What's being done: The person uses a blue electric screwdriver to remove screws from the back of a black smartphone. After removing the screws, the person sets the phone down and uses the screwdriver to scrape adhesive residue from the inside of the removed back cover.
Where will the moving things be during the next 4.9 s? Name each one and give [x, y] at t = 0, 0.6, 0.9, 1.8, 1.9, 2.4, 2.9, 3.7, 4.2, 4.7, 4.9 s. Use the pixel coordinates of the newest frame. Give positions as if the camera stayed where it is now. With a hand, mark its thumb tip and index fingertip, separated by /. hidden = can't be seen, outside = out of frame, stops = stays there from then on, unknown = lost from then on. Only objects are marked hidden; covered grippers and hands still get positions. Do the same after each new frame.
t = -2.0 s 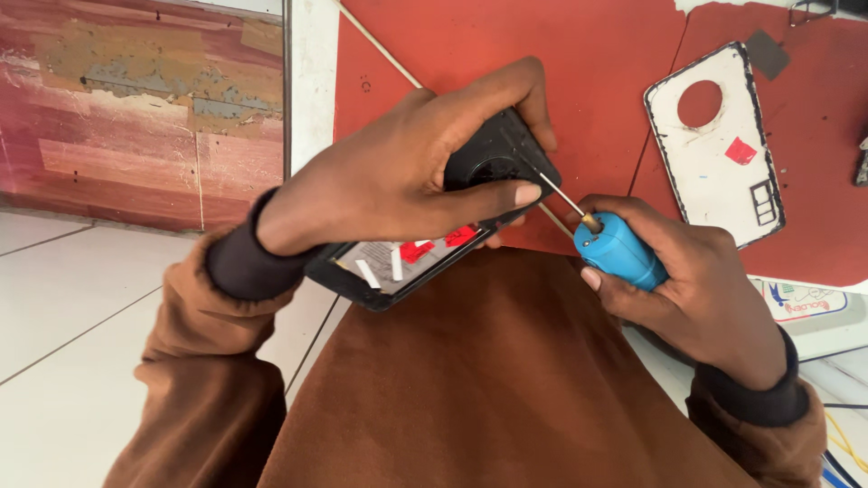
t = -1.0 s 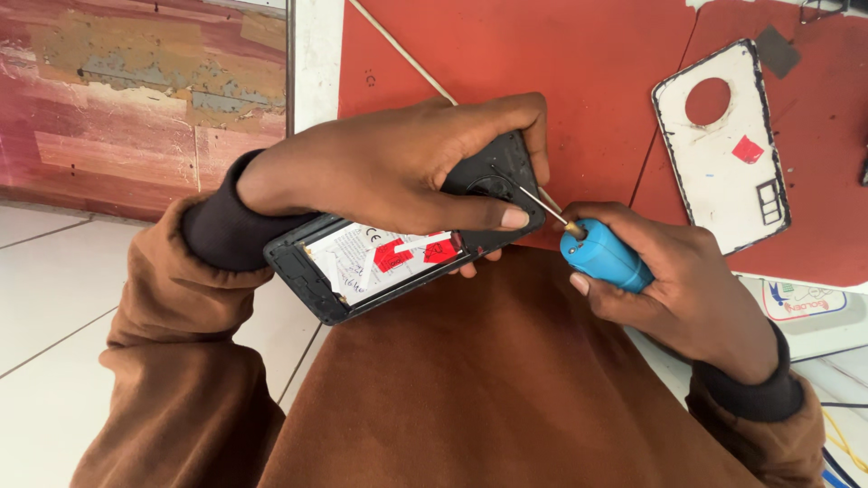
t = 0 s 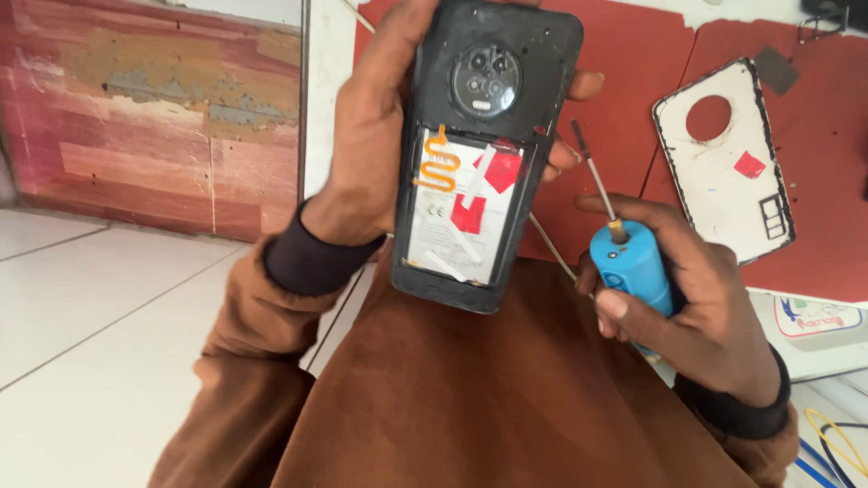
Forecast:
black smartphone: [475, 160] [484, 137] [499, 150] [497, 153] [498, 152] [508, 161] [508, 164] [502, 157] [534, 133] [526, 111] [522, 118]
blue electric screwdriver: [631, 271] [597, 273] [602, 271] [602, 273] [602, 269] [609, 268] [612, 260] [644, 256] [606, 291] [586, 284] [576, 284]
left hand: outside/[535, 21] [538, 130]/outside [545, 143]/[548, 20] [545, 151]/[555, 23] [550, 148]/[558, 30] [561, 149]/[568, 52] [556, 156]/[568, 67] [478, 62]/[561, 63] [449, 107]/[580, 21] [385, 195]/[541, 62] [415, 194]/[542, 75]
right hand: [603, 292]/[592, 215] [569, 286]/[550, 236] [569, 284]/[557, 234] [571, 287]/[556, 235] [573, 285]/[558, 231] [577, 281]/[567, 230] [579, 274]/[571, 229] [617, 279]/[599, 222] [575, 323]/[554, 263] [557, 317]/[543, 254] [546, 314]/[539, 249]

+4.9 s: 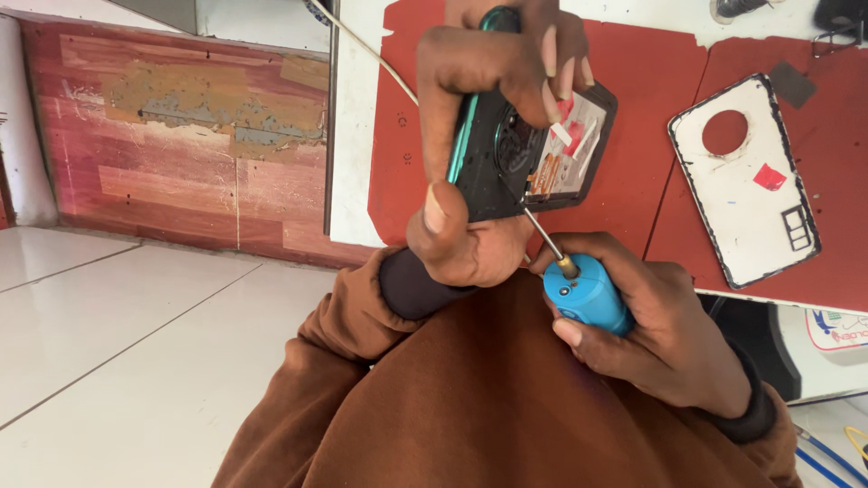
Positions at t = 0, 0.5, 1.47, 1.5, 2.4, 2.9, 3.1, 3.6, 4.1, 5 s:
black smartphone: [529, 141] [539, 145] [527, 149] [527, 150] [543, 111] [582, 138] [601, 147] stops
blue electric screwdriver: [587, 296] [583, 289] [579, 301] [578, 301] [706, 312] [794, 337] [814, 341] [817, 309] [821, 295] [653, 258]
left hand: [433, 211]/[546, 103] [460, 199]/[518, 130] [513, 265]/[569, 119] [516, 268]/[570, 122] outside/[576, 15] [606, 41]/[580, 72] [627, 70]/[623, 68] [631, 83]/[620, 65] [650, 103]/[650, 38] [662, 127]/[697, 128]
right hand: [559, 324]/[550, 262] [548, 314]/[554, 244] [548, 327]/[549, 257] [548, 327]/[550, 257] [673, 336]/[685, 268] [820, 375]/[810, 292] [865, 382]/[834, 296] outside/[841, 253] outside/[807, 230] [655, 246]/[631, 219]

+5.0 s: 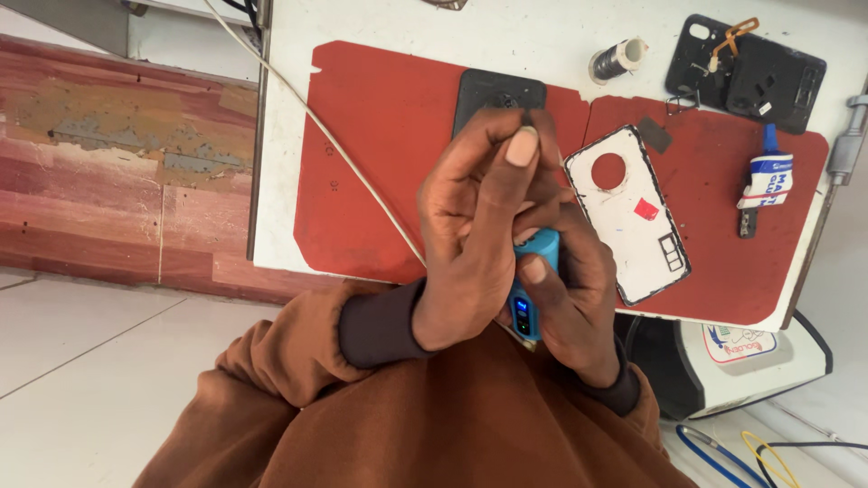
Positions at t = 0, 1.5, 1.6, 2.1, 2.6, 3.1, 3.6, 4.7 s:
blue electric screwdriver: [534, 271] [542, 282] [559, 288] [555, 284] [550, 285] [569, 334] [554, 382] [566, 301]
left hand: [518, 151]/[549, 154] [533, 158]/[582, 161] [550, 167]/[598, 169] [534, 148]/[568, 160] [518, 146]/[550, 158] [484, 283]/[513, 245] [373, 427]/[449, 354] [706, 225]/[772, 220]
right hand: [532, 259]/[518, 237] [565, 246]/[535, 241] [585, 231]/[548, 258] [567, 208]/[553, 245] [559, 216]/[530, 250] [552, 298]/[527, 326] [534, 384]/[531, 412] [546, 242]/[523, 254]

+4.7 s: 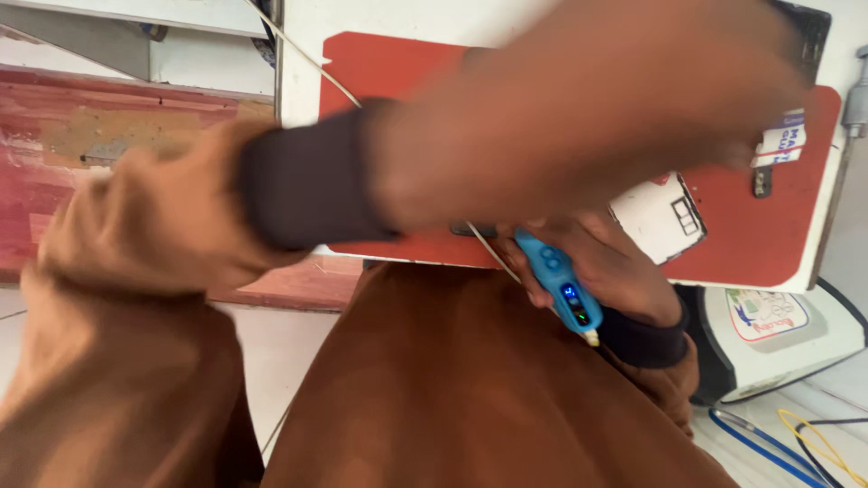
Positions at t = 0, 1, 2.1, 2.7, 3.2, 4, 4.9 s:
blue electric screwdriver: [555, 278] [756, 308] [669, 274] [683, 277] [687, 280] [605, 268] [532, 235]
white phone back cover: [656, 217] [656, 217] [612, 145] [623, 143] [625, 166] [530, 130] [376, 120]
small black SIM tray: [685, 217] [685, 217] [612, 191] [598, 193] [586, 194] stops
left hand: [661, 176]/[720, 162] [570, 193]/[590, 113] [553, 109]/[523, 54] [563, 92]/[530, 84] [569, 81]/[548, 81] [488, 70]/[478, 42] [334, 91]/[332, 63]
right hand: [528, 222]/[508, 237] [742, 242]/[787, 233] [751, 194]/[682, 194] [804, 221]/[696, 198] [800, 219]/[707, 205] [552, 241]/[568, 189] [550, 202]/[524, 126]

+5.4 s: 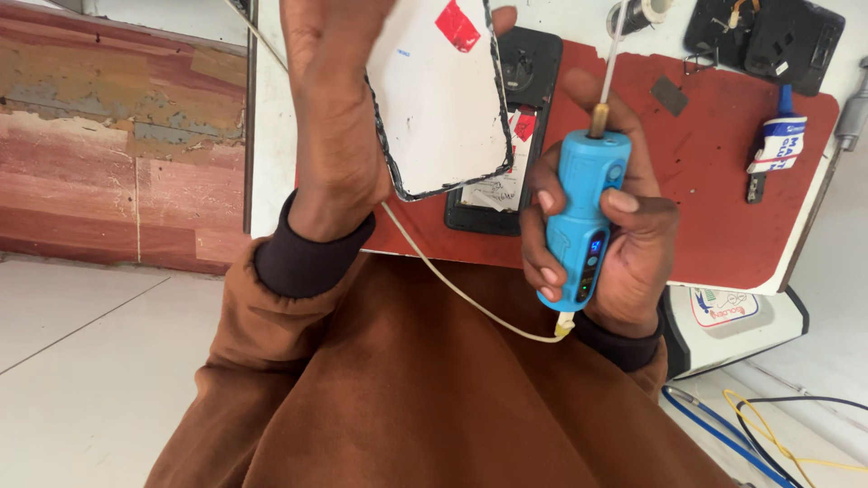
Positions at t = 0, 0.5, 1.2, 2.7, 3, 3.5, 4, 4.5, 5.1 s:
blue electric screwdriver: [583, 217] [556, 225] [546, 249] [550, 246] [548, 241] [549, 241] [547, 240] [548, 241] [550, 247]
white phone back cover: [434, 68] [436, 55] [419, 67] [416, 53] [421, 48] [395, 37] [411, 35] [434, 30] [401, 39]
left hand: outside outside [361, 5]/[455, 15] [461, 66]/[548, 71] [438, 58]/[525, 103] [438, 42]/[533, 55] [436, 37]/[533, 52] [469, 26]/[547, 65] [428, 38]/[551, 55]
right hand: [615, 195]/[581, 86] [542, 225]/[529, 140] [529, 247]/[518, 196] [538, 245]/[527, 193] [532, 238]/[528, 184] [529, 244]/[525, 190] [529, 238]/[526, 186] [528, 239]/[530, 185] [528, 254]/[522, 194]

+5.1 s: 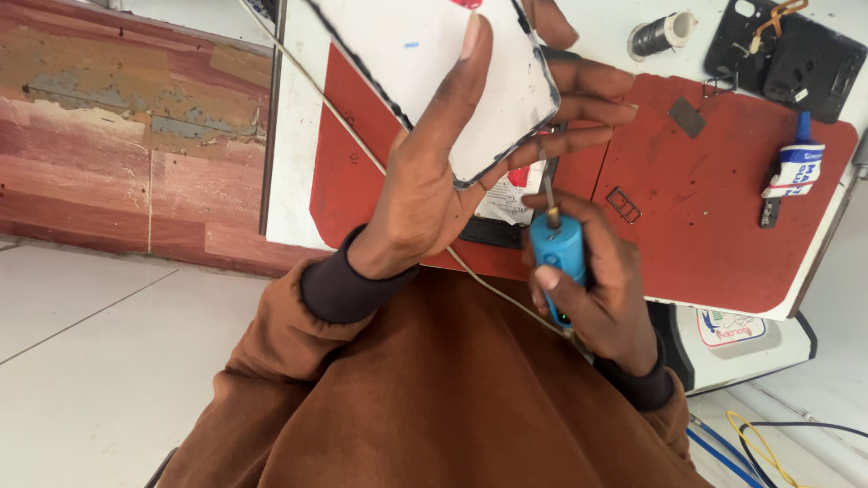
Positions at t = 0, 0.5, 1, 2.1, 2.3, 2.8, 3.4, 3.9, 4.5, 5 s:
blue electric screwdriver: [559, 258] [536, 269] [551, 254] [549, 258] [595, 246] [555, 264] [556, 255] [557, 253] [595, 244] [555, 260]
white phone back cover: [431, 47] [395, 44] [367, 65] [388, 151] [363, 199] [376, 191] [377, 177] [383, 181] [349, 101] [406, 49]
left hand: [459, 49]/[576, 71] [450, 47]/[536, 71] [457, 54]/[546, 53] [573, 122]/[573, 84] [561, 146]/[567, 101] [587, 137]/[614, 51] [582, 131]/[620, 56] [577, 131]/[620, 69] [519, 115]/[531, 17] [433, 61]/[532, 94]
right hand: [537, 264]/[533, 204] [516, 271]/[505, 214] [532, 252]/[532, 197] [540, 248]/[543, 194] [587, 227]/[595, 179] [541, 261]/[535, 210] [540, 255]/[542, 203] [543, 251]/[549, 201] [585, 231]/[592, 180] [534, 258]/[529, 201]

